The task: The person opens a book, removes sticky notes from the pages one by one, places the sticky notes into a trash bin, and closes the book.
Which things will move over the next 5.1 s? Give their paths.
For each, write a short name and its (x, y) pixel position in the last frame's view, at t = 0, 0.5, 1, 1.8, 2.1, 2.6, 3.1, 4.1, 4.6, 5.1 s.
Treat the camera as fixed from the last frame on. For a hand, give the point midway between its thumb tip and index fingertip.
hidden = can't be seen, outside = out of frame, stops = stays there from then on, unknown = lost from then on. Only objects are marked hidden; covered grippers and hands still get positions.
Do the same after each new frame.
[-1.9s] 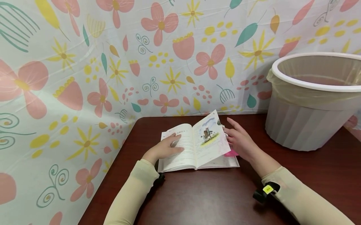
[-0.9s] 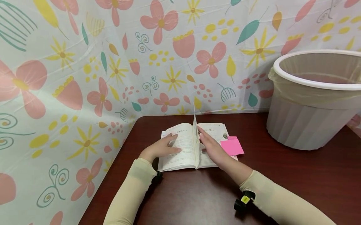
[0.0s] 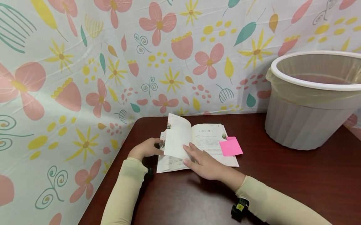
left hand: (170, 147) (166, 146) (167, 142) (176, 140) (178, 139) (187, 138) (201, 131) (223, 138) stops
right hand: (189, 153) (188, 162) (190, 166) (193, 166) (197, 165) (210, 157) (221, 145) (231, 141) (236, 143) (236, 142)

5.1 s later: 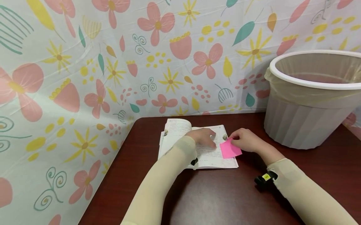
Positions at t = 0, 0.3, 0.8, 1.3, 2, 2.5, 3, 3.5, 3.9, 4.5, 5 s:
pink sticky note: (231, 149) (231, 149) (231, 151) (231, 152) (230, 154) (230, 156) (229, 158) (229, 160) (225, 161) (230, 162) (231, 162)
right hand: (235, 142) (234, 143) (233, 144) (233, 146) (231, 149) (230, 151) (230, 153) (231, 156) (230, 157) (230, 154) (228, 153)

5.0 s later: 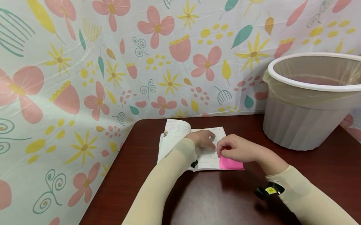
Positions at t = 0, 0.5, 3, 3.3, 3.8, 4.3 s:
pink sticky note: (231, 163) (242, 145) hidden hidden hidden hidden
right hand: (228, 154) (235, 136) unknown

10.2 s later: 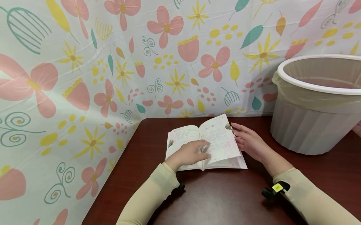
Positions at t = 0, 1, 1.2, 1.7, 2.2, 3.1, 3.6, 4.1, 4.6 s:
left hand: (216, 148) (207, 129) (203, 126) (191, 122) (175, 119) (173, 125) (177, 128) (178, 128) (181, 128)
right hand: (238, 127) (213, 124) (208, 128) (200, 140) (199, 150) (197, 155) (201, 152) (215, 145) (224, 144)

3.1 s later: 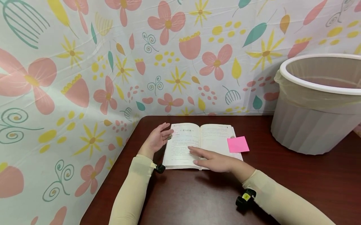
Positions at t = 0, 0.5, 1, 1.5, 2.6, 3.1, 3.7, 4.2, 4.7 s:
left hand: (174, 124) (177, 126) (178, 127) (181, 127) (222, 136) (230, 143) (233, 146) stops
right hand: (197, 154) (201, 151) (216, 144) (225, 143) (229, 144) (230, 146) (242, 140) (244, 140) (246, 140)

